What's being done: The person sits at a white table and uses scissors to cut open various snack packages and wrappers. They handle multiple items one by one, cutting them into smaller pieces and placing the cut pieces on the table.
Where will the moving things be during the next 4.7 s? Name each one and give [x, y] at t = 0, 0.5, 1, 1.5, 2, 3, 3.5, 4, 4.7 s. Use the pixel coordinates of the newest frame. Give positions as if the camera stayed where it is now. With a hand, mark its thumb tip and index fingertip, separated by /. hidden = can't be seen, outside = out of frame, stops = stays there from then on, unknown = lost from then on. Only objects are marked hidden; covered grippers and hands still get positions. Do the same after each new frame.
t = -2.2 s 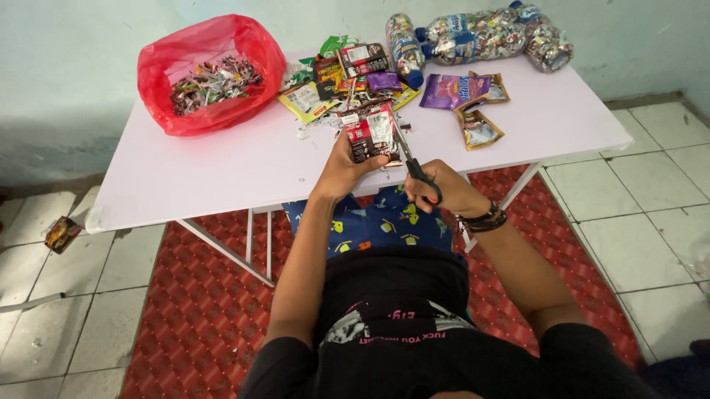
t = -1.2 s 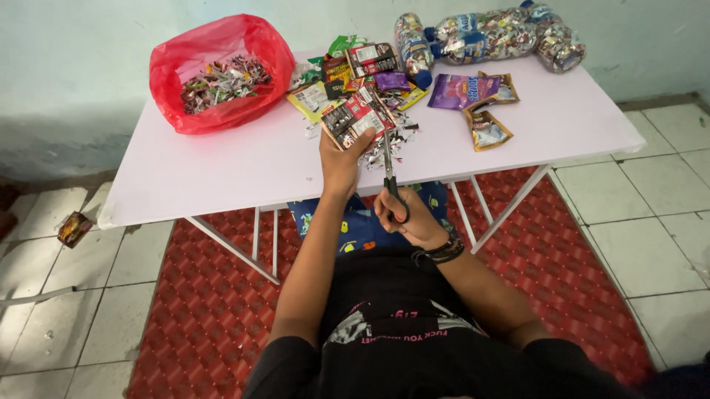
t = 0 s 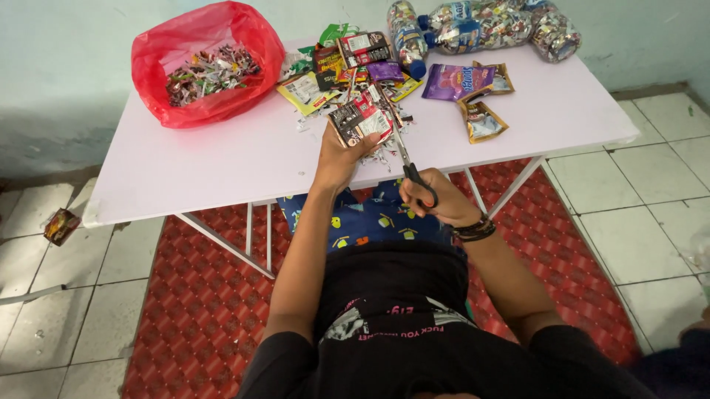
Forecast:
black-handled scissors: [407, 164] [415, 157] [414, 152] [423, 153] [430, 168] [452, 92] [433, 92] [437, 94] [451, 95]
red and black foil-lined wrapper: [362, 116] [373, 123] [380, 125] [381, 127] [372, 115] [382, 120] [368, 107] [359, 98] [366, 96]
left hand: [381, 132]/[357, 114] [392, 147]/[372, 120] [392, 148]/[378, 118] [390, 148]/[375, 117] [376, 129]/[354, 108] [377, 138]/[363, 113] [388, 139]/[363, 111] [363, 120]/[360, 118] [365, 128]/[358, 115]
right hand: [401, 178]/[403, 202] [404, 174]/[409, 195] [402, 174]/[412, 192] [409, 175]/[420, 190] [416, 201]/[425, 211] [404, 124]/[422, 102] [379, 111]/[403, 98] [385, 110]/[402, 102] [406, 94]/[419, 93]

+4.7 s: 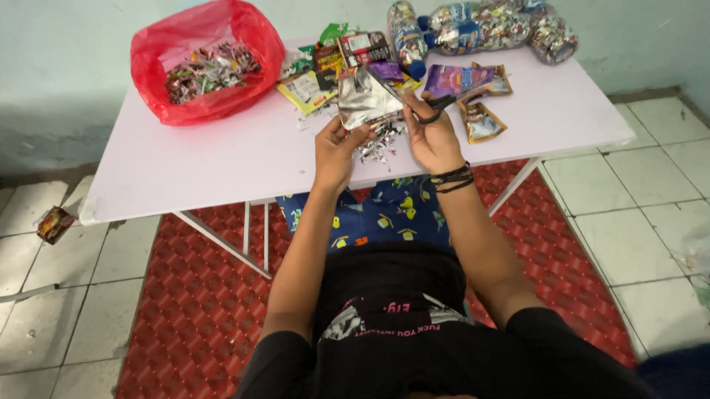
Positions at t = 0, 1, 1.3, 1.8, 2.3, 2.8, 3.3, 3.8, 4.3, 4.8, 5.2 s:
black-handled scissors: [453, 98] [465, 89] [441, 100] [458, 92] [425, 94] [407, 123] [404, 134] [399, 138] [390, 135] stops
red and black foil-lined wrapper: [368, 98] [382, 79] [365, 88] [372, 95] [340, 103] [321, 96] [348, 79] [344, 98] [329, 110] stops
left hand: [367, 129]/[360, 116] [356, 118]/[361, 121] [372, 123]/[359, 109] [375, 126]/[358, 114] [359, 118]/[356, 115] [353, 100]/[349, 104] [371, 105]/[357, 99] [376, 126]/[359, 128] [363, 116]/[367, 122] [364, 115]/[369, 124] [368, 120]/[366, 120]
right hand: [408, 96]/[421, 95] [412, 89]/[426, 78] [389, 97]/[405, 91] [402, 99]/[418, 95] [376, 106]/[390, 103] [391, 156]/[396, 160] [395, 162]/[394, 177] [387, 168]/[391, 176] [379, 162]/[394, 179] stops

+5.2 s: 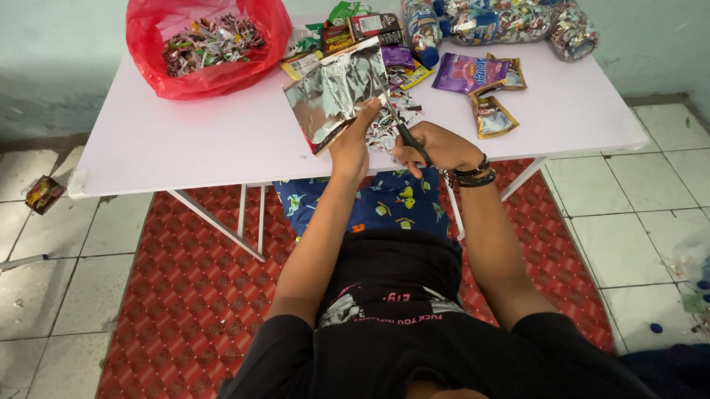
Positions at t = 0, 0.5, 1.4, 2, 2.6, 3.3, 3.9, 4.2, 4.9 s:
black-handled scissors: [401, 125] [401, 126] [404, 123] [404, 121] [406, 120] [411, 121] [416, 114] stops
red and black foil-lined wrapper: [337, 93] [334, 91] [343, 93] [354, 90] [351, 95] [357, 96] [383, 91] [375, 87] [355, 88]
left hand: [376, 106]/[373, 105] [381, 99]/[374, 101] [395, 98]/[378, 102] [381, 99]/[377, 99] [391, 108]/[386, 110] [392, 118]/[387, 119] [390, 115]/[378, 106] [383, 109]/[373, 104] [377, 107]/[374, 109]
right hand: [387, 156]/[402, 170] [389, 155]/[397, 166] [385, 152]/[396, 159] [385, 149]/[394, 158] [387, 148]/[395, 156] [392, 147]/[400, 155] [395, 138]/[400, 152] [390, 142]/[396, 155] [394, 147]/[399, 154]

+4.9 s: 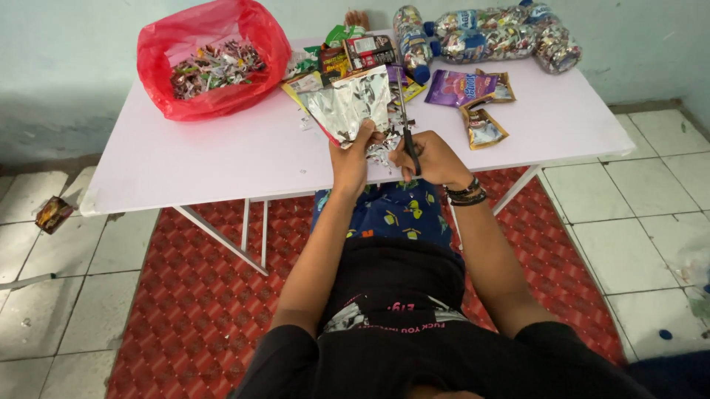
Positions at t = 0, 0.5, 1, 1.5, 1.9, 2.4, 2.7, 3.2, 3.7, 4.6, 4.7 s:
red and black foil-lined wrapper: [351, 104] [353, 103] [349, 115] [346, 114] [349, 109] [349, 115] [351, 117] [352, 114] [356, 117] [360, 123] [361, 123]
left hand: [371, 122]/[369, 124] [370, 121]/[369, 122] [378, 137]/[377, 145] [373, 128]/[370, 131] [372, 124]/[373, 130] [385, 130]/[385, 145] [382, 139]/[385, 157] [376, 133]/[380, 140] [382, 138]/[382, 145] [380, 146]/[381, 150] [382, 150]/[383, 157]

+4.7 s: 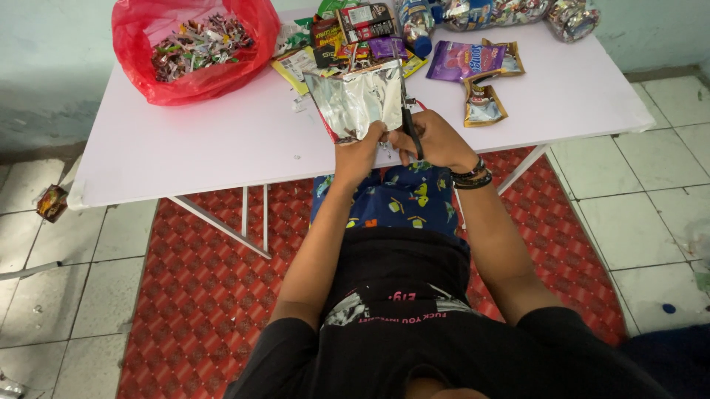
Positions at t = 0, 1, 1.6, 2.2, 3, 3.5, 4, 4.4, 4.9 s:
red and black foil-lined wrapper: [357, 101] [369, 92] [373, 95] [371, 100] [358, 94] [368, 94] [355, 89] stops
left hand: [381, 129]/[382, 136] [367, 122]/[365, 105] [374, 116]/[381, 124] [377, 119]/[384, 139] [367, 114]/[373, 126] [370, 117]/[376, 128] [362, 109]/[371, 130] stops
right hand: [384, 134]/[392, 153] [384, 136]/[393, 155] [387, 129]/[394, 147] [393, 133]/[394, 151] [390, 137]/[395, 159] [389, 136]/[405, 163] [394, 144]/[405, 161] [395, 147]/[402, 167] [393, 147]/[398, 162]

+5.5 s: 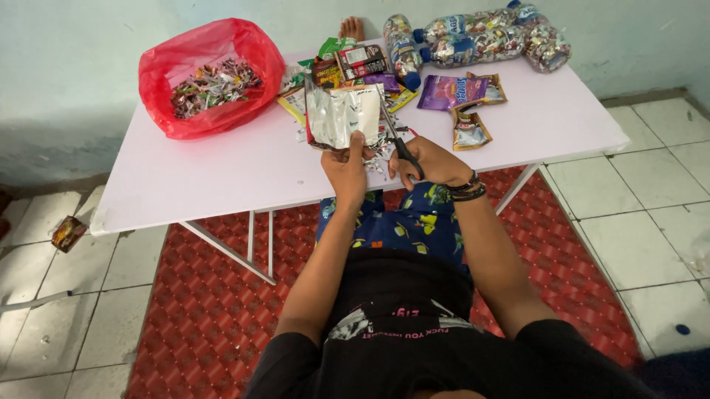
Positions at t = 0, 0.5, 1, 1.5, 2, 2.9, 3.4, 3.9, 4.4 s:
black-handled scissors: [397, 139] [405, 138] [401, 137] [401, 133] [401, 131] [385, 147] stops
red and black foil-lined wrapper: [343, 114] [375, 132] [365, 139] [357, 133] [351, 120] [315, 127] [317, 125] [321, 126] [323, 126]
left hand: [358, 133]/[362, 147] [385, 156]/[378, 176] [387, 156]/[386, 177] [374, 151]/[371, 164] [367, 139]/[356, 134] [356, 129]/[359, 130] [361, 133]/[362, 133] [370, 132]/[370, 140] [374, 134]/[371, 142]
right hand: [385, 166]/[391, 182] [384, 159]/[406, 183] [381, 158]/[405, 184] [382, 155]/[401, 180] [382, 159]/[389, 167] [377, 177]/[385, 188] [378, 178]/[388, 183] [376, 178]/[384, 180] [383, 176]/[388, 177]

